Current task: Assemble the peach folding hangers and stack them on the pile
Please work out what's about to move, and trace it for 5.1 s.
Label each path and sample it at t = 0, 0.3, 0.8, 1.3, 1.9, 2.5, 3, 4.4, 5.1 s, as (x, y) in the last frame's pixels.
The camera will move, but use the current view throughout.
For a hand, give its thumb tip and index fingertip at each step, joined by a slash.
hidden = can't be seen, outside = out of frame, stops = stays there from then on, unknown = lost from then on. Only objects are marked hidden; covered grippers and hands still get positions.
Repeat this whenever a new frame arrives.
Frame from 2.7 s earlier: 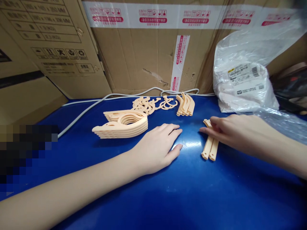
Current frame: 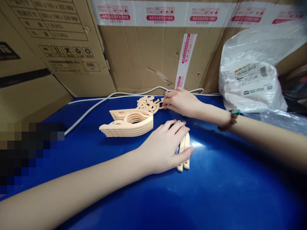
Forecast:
peach hanger arm: (182, 144) (182, 145) (182, 144) (185, 147) (185, 147) (185, 147) (178, 141) (172, 138) (186, 139)
peach hanger arm: (187, 143) (187, 143) (187, 142) (204, 147) stops
peach hanger hook: (164, 102) (165, 102) (170, 94) (190, 121) (190, 121) (193, 118) (199, 109) (205, 109) (205, 113)
left hand: (195, 151)/(190, 131) (195, 150)/(189, 130) (195, 150)/(190, 130) (187, 135)/(182, 139) (183, 129)/(178, 142) (182, 130)/(185, 134) (177, 145)/(187, 134) (179, 146)/(169, 138) (180, 149)/(182, 145)
right hand: (165, 104)/(165, 107) (166, 107)/(165, 108) (174, 100)/(174, 102) (194, 139)/(193, 139) (199, 129)/(190, 118) (194, 131)/(196, 134) (195, 125)/(199, 132) (194, 123)/(193, 126) (194, 127)/(194, 125)

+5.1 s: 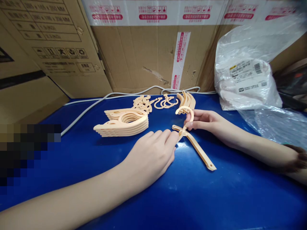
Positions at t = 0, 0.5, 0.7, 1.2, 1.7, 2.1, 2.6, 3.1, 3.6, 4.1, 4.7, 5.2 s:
peach hanger arm: (178, 137) (177, 137) (176, 139) (175, 137) (180, 140) (176, 139) (177, 139) (177, 139) (177, 141) (179, 144) (178, 141) (174, 145)
peach hanger hook: (190, 111) (195, 109) (194, 110) (193, 110) (189, 115) (192, 115) (195, 115) (196, 114) (199, 118) stops
left hand: (172, 147)/(175, 143) (172, 144)/(176, 138) (171, 144)/(174, 142) (175, 141)/(171, 140) (181, 145)/(176, 147) (175, 143)/(172, 143) (175, 144)/(174, 140) (172, 146)/(174, 139) (177, 146)/(174, 142) (179, 149)/(177, 144) (177, 148)/(175, 142) (176, 147)/(181, 137)
right hand: (185, 125)/(186, 124) (189, 119)/(190, 118) (188, 120)/(185, 112) (189, 122)/(182, 105) (190, 127)/(178, 111) (188, 126)/(179, 109) (189, 126)/(180, 108) (190, 127)/(180, 106) (194, 127)/(180, 109) (195, 125)/(179, 112) (195, 128)/(181, 112) (195, 129)/(181, 110)

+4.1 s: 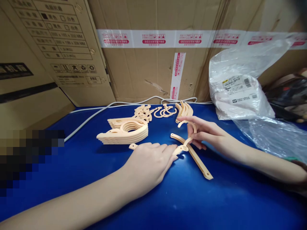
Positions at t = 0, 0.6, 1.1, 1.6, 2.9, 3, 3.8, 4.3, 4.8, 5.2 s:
peach hanger arm: (177, 151) (176, 149) (171, 152) (163, 162) (155, 155) (155, 155) (169, 147) (166, 146) (171, 144) (170, 144)
left hand: (176, 156)/(175, 152) (174, 155)/(173, 150) (173, 154)/(178, 144) (179, 154)/(178, 157) (180, 154)/(180, 155) (181, 155)/(181, 157) (174, 143)/(171, 154) (175, 147)/(175, 147) (176, 148)/(179, 148) (176, 147)/(179, 148)
right hand: (191, 134)/(176, 121) (190, 136)/(178, 121) (191, 137)/(178, 120) (189, 141)/(176, 119) (189, 141)/(177, 124) (187, 140)/(177, 124) (186, 138)/(177, 120) (186, 134)/(177, 118) stops

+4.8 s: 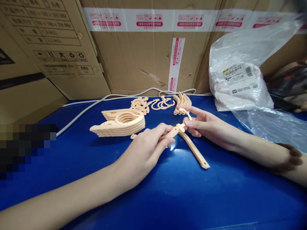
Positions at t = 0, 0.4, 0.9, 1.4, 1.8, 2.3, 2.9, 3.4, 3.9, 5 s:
peach hanger arm: (167, 135) (166, 135) (168, 137) (170, 139) (169, 140) (167, 142) (151, 151) (145, 153) (142, 153) (141, 161)
peach hanger arm: (191, 144) (191, 144) (191, 144) (191, 144) (191, 144) (191, 144) (190, 135) (186, 130) (183, 137) (179, 142)
peach hanger hook: (189, 115) (187, 115) (187, 117) (190, 118) (192, 118) (192, 118) (169, 114) (167, 115) (166, 116) (169, 120)
left hand: (173, 138)/(176, 138) (172, 137)/(176, 138) (171, 141)/(177, 140) (172, 142)/(179, 140) (170, 144)/(174, 143) (171, 145)/(172, 142) (171, 137)/(168, 138) (169, 133)/(167, 137) (167, 131)/(171, 135) (171, 138)/(174, 139)
right hand: (184, 123)/(175, 108) (184, 124)/(175, 109) (183, 129)/(173, 114) (182, 130)/(174, 116) (182, 130)/(174, 115) (183, 132)/(174, 114) (184, 135)/(185, 136) (189, 128)/(183, 130) (180, 142)/(179, 140) (181, 147)/(174, 140)

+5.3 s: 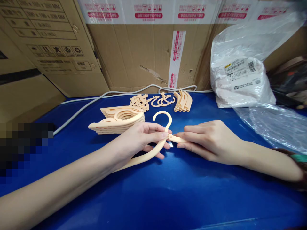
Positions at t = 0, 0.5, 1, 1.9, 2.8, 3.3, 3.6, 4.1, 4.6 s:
peach hanger arm: (141, 158) (142, 158) (142, 157) (143, 157) (121, 143) (123, 141) (123, 142) (168, 148) (177, 144)
peach hanger arm: (180, 140) (180, 140) (180, 141) (178, 141) (190, 132) (189, 128) (184, 126) (178, 123) (178, 113)
peach hanger hook: (168, 116) (170, 113) (168, 114) (171, 116) (183, 124) (185, 127) (179, 124) (174, 123) (174, 118)
left hand: (173, 135)/(173, 138) (172, 136)/(174, 135) (172, 136)/(176, 135) (172, 134)/(178, 136) (175, 149)/(167, 155) (177, 152)/(172, 154) (175, 150)/(172, 152) (177, 153)/(171, 150) (174, 146)/(174, 142)
right hand: (181, 146)/(177, 143) (181, 146)/(185, 147) (181, 146)/(183, 145) (180, 147)/(181, 146) (180, 148)/(188, 134) (181, 152)/(173, 117) (180, 146)/(175, 119) (184, 135)/(179, 136) (185, 125)/(185, 124)

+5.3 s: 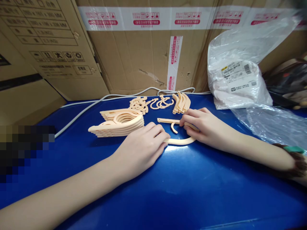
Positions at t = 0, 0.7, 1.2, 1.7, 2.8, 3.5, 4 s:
stack of folded peach hangers: (118, 123) (118, 123) (119, 123) (119, 123) (118, 113) stops
left hand: (167, 142)/(167, 142) (120, 137)/(100, 82) (105, 131)/(97, 99) (107, 133)/(102, 100) (106, 113)/(87, 76) (165, 138)/(165, 139) (162, 139)/(165, 140)
right hand: (186, 127)/(181, 129) (178, 125)/(177, 120) (143, 132)/(139, 102) (137, 130)/(131, 103) (161, 115)/(157, 108) (146, 96)/(135, 93) (142, 101)/(132, 102)

